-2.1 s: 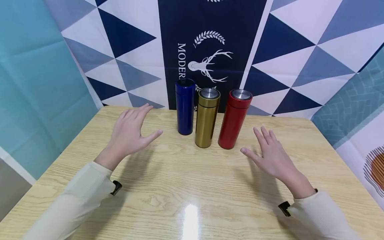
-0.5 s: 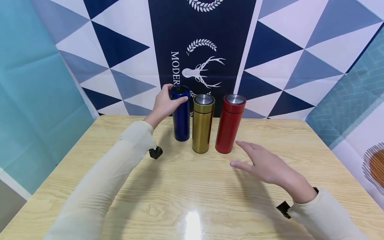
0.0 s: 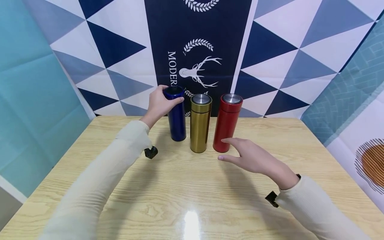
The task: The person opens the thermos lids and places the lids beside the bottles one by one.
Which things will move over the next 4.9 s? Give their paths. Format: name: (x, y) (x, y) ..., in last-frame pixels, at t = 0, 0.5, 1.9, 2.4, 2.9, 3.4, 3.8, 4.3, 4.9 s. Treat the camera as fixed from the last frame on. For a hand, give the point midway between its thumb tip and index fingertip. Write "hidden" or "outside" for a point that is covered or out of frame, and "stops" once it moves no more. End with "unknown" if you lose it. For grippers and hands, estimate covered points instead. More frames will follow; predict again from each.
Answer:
blue thermos bottle: (177, 119) (166, 126) (189, 157) (191, 163) stops
blue thermos lid with black top: (174, 92) (162, 96) (188, 125) (192, 132) stops
left hand: (181, 92) (171, 97) (196, 126) (199, 132) (197, 132) (199, 134) stops
right hand: (227, 150) (218, 149) (198, 148) (197, 152) stops

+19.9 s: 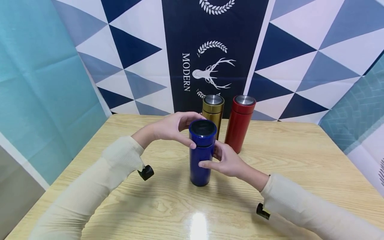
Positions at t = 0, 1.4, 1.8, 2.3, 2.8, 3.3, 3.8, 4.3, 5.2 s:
blue thermos bottle: (200, 164) (201, 163) (201, 163) (211, 160) (246, 150) (275, 146) (280, 144) (280, 142) (279, 141)
blue thermos lid with black top: (203, 131) (176, 119) (165, 125) (153, 131) (148, 146) (143, 155) (144, 162) stops
left hand: (209, 134) (183, 119) (171, 124) (161, 131) (156, 146) (151, 156) (151, 162) (153, 165) (192, 115)
right hand: (206, 152) (206, 151) (207, 152) (215, 150) (253, 140) (284, 137) (290, 136) (290, 132) (289, 131)

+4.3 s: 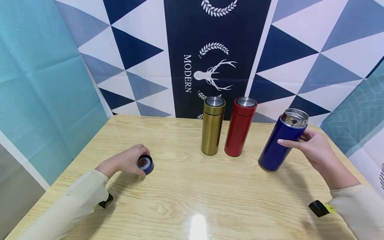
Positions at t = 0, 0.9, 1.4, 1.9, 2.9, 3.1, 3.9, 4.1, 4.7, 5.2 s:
gold thermos with lid: (212, 126) (212, 126) (212, 126) (209, 127) (200, 132) (194, 133) (190, 138) (191, 138) (196, 141) (200, 143)
left hand: (153, 166) (193, 116) (218, 101) (222, 103) (211, 111) (206, 111) (202, 117) (203, 117) (205, 119) (208, 122)

